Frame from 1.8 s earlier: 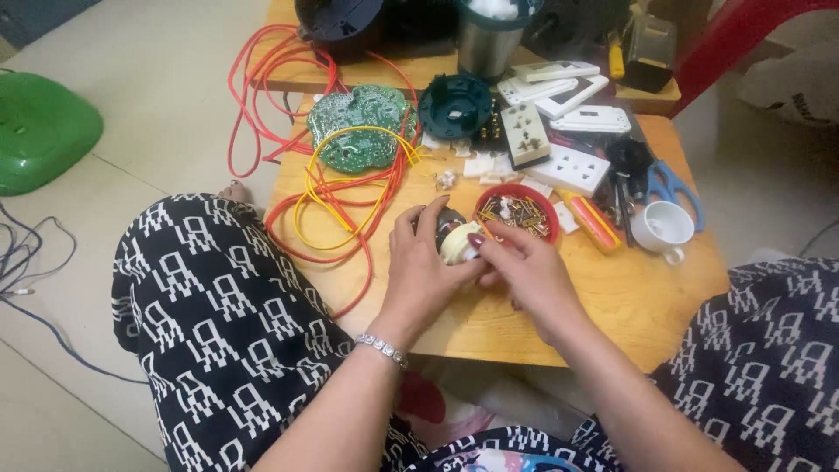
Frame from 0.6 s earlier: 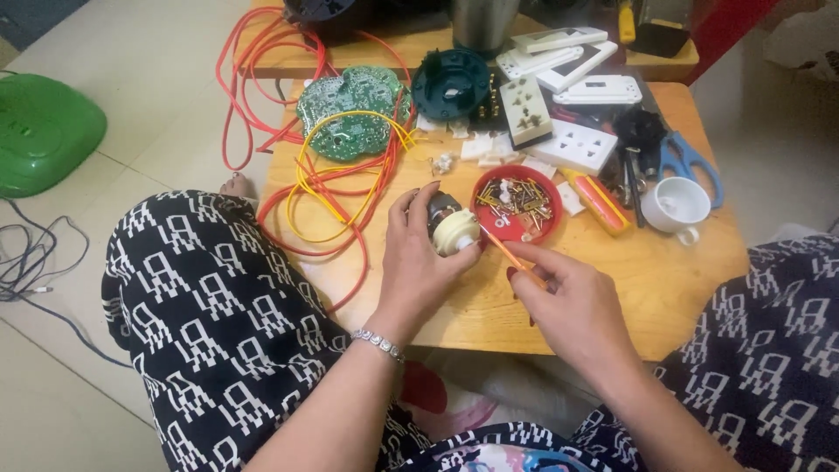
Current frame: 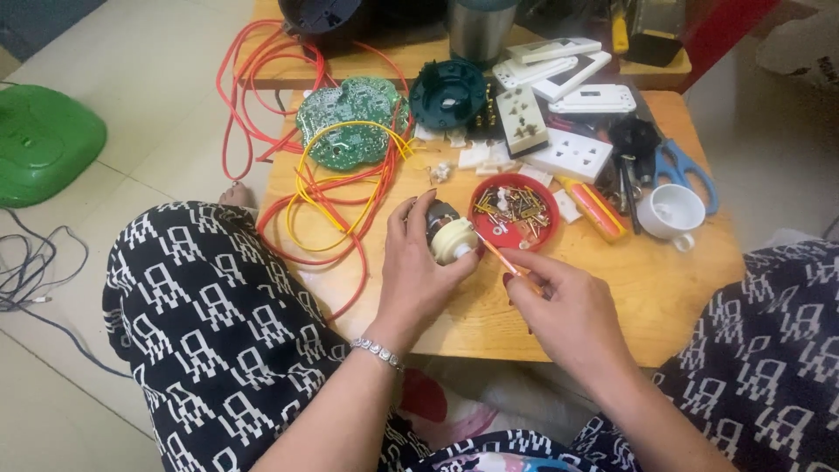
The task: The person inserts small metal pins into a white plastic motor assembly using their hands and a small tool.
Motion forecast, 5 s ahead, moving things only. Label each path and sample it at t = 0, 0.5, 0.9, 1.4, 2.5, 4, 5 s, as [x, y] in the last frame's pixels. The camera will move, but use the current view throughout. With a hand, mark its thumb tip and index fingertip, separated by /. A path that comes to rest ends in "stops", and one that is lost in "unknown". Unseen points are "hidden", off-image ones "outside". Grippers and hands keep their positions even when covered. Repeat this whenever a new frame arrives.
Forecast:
orange screwdriver: [509, 265] [502, 258] [508, 263] [513, 270] [505, 268] [517, 290] [500, 264]
left hand: [480, 252]/[433, 189] [480, 252]/[434, 191] [480, 256]/[438, 191] [479, 257]/[443, 192] [481, 258]/[467, 216] stops
right hand: [519, 288]/[511, 256] [524, 281]/[506, 260] [518, 280]/[510, 266] [511, 286]/[510, 273] [510, 288]/[506, 276] [518, 272]/[492, 275] [517, 281]/[502, 265]

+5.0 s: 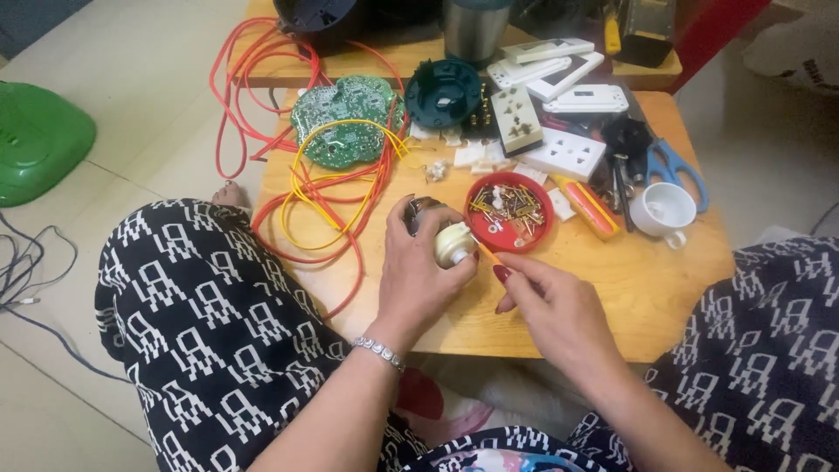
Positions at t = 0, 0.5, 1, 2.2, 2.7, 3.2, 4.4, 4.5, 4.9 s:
small motor with white plastic end: [446, 235] [448, 235] [448, 236] [442, 232] [434, 215] [428, 215] [418, 231] [420, 231] [445, 240]
orange screwdriver: [496, 262] [505, 272] [501, 264] [492, 255] [531, 257] [529, 258] [577, 241] [572, 242] [567, 253]
left hand: [476, 257]/[462, 217] [479, 255]/[466, 220] [482, 251]/[466, 217] [478, 252]/[461, 213] [435, 194]/[436, 188] [445, 207]/[427, 202] [383, 202]/[432, 224] [386, 202]/[433, 224] [419, 196]/[457, 233]
right hand: [513, 279]/[498, 262] [512, 270]/[491, 270] [510, 276]/[496, 272] [506, 270]/[489, 283] [509, 268]/[505, 265] [515, 275]/[505, 270] [569, 266]/[581, 224] [568, 268]/[576, 225] [531, 265]/[542, 214]

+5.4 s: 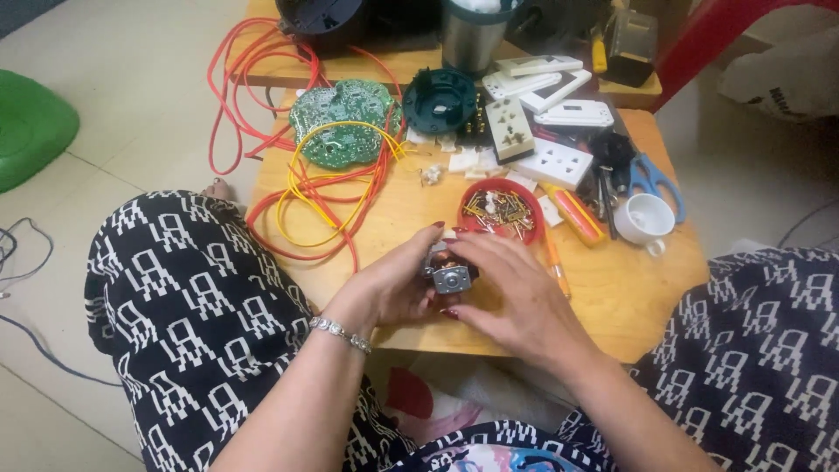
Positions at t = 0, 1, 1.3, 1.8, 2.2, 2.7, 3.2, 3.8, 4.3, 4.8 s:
small motor with white plastic end: [450, 269] [456, 234] [440, 233] [447, 227] [446, 224] [429, 220] stops
left hand: [441, 215]/[452, 263] [407, 191]/[447, 266] [399, 182]/[417, 222] [419, 197]/[428, 217] [454, 270]/[432, 203] [452, 249]/[424, 213] [454, 241]/[419, 207] [454, 245]/[423, 209] stops
right hand: [455, 310]/[449, 241] [448, 260]/[456, 212] [436, 256]/[449, 210] [444, 243]/[463, 204] [445, 240]/[461, 202] [456, 231]/[456, 201] [514, 215]/[504, 202] [510, 232]/[514, 225] [505, 233]/[514, 223] [507, 216]/[498, 204]

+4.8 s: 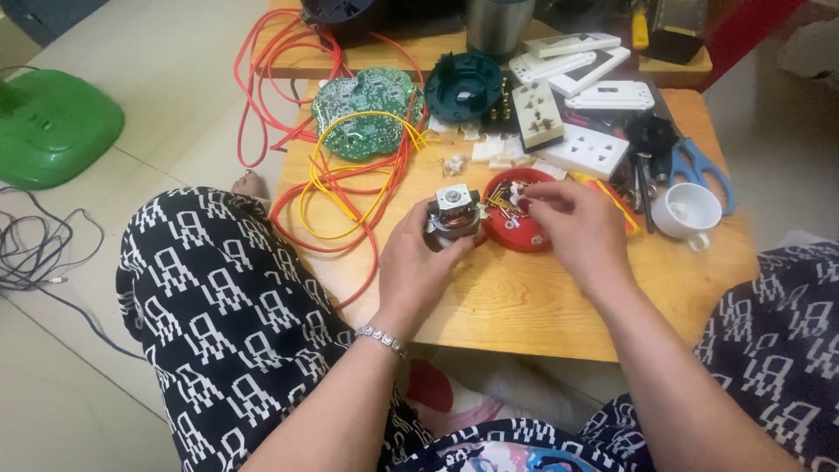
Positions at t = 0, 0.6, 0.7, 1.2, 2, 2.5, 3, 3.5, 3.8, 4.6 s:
small metal pin: [523, 198] [486, 207] [484, 206] [493, 213] [494, 212] [494, 212] [492, 218] [492, 224] [493, 225] hidden
right hand: [534, 212]/[525, 200] [501, 213]/[496, 197] [502, 215]/[497, 200] [502, 222]/[499, 212] [507, 216]/[503, 220] [515, 230]/[505, 205] [504, 237]/[498, 215] [508, 239]/[500, 218] [507, 241]/[500, 220] [555, 237]/[559, 233]

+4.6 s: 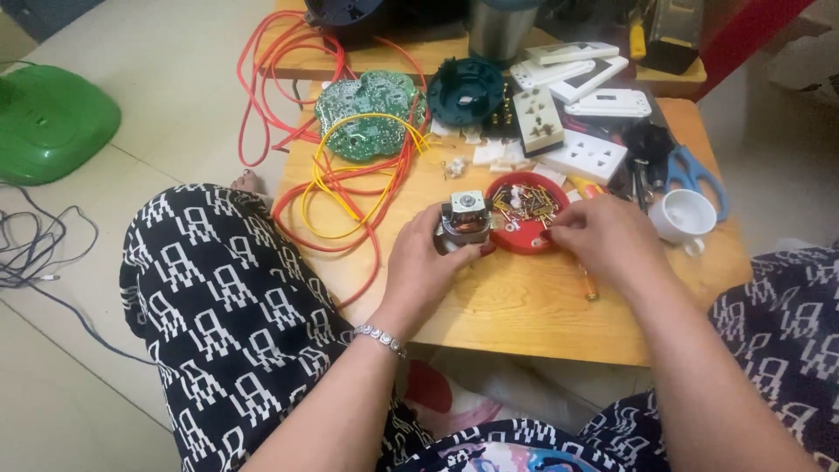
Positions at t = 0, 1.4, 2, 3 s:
left hand: [485, 253]/[457, 209] [483, 252]/[456, 206] [486, 251]/[454, 205] [451, 229]/[458, 203]
right hand: [552, 237]/[555, 233] [525, 221]/[514, 206] [525, 222]/[507, 206] [464, 224]/[460, 206]

